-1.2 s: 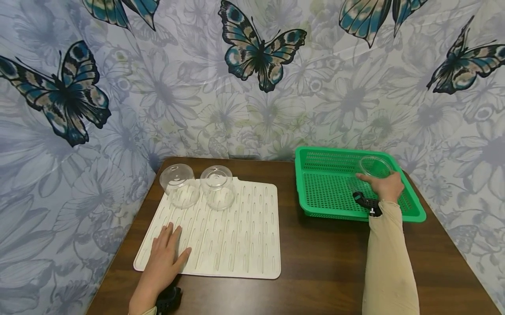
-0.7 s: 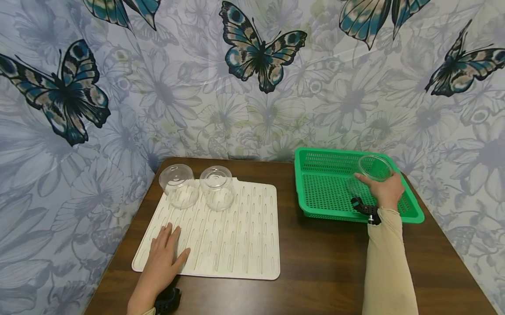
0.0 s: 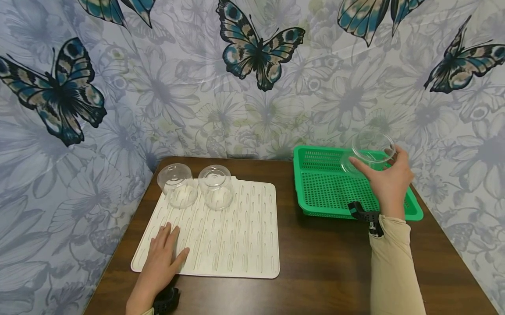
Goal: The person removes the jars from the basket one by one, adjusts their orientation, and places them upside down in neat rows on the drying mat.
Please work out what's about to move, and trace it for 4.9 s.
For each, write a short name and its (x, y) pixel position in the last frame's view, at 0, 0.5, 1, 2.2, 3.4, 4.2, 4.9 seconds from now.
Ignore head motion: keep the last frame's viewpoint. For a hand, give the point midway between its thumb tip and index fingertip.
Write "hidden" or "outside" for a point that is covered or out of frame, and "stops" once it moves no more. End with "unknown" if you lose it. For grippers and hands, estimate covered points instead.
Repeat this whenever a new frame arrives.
clear plastic jar: (367, 154) (343, 149) (304, 158) (272, 173) (269, 197) stops
left hand: (182, 240) (186, 226) (213, 195) (253, 177) (244, 195) (216, 203) (182, 239)
right hand: (376, 151) (346, 152) (309, 162) (255, 181) (291, 196) stops

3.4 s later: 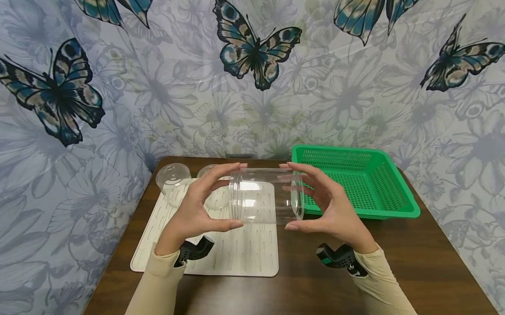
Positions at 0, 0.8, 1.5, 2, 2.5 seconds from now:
left hand: (241, 193) (215, 202) (181, 238) (181, 246) unknown

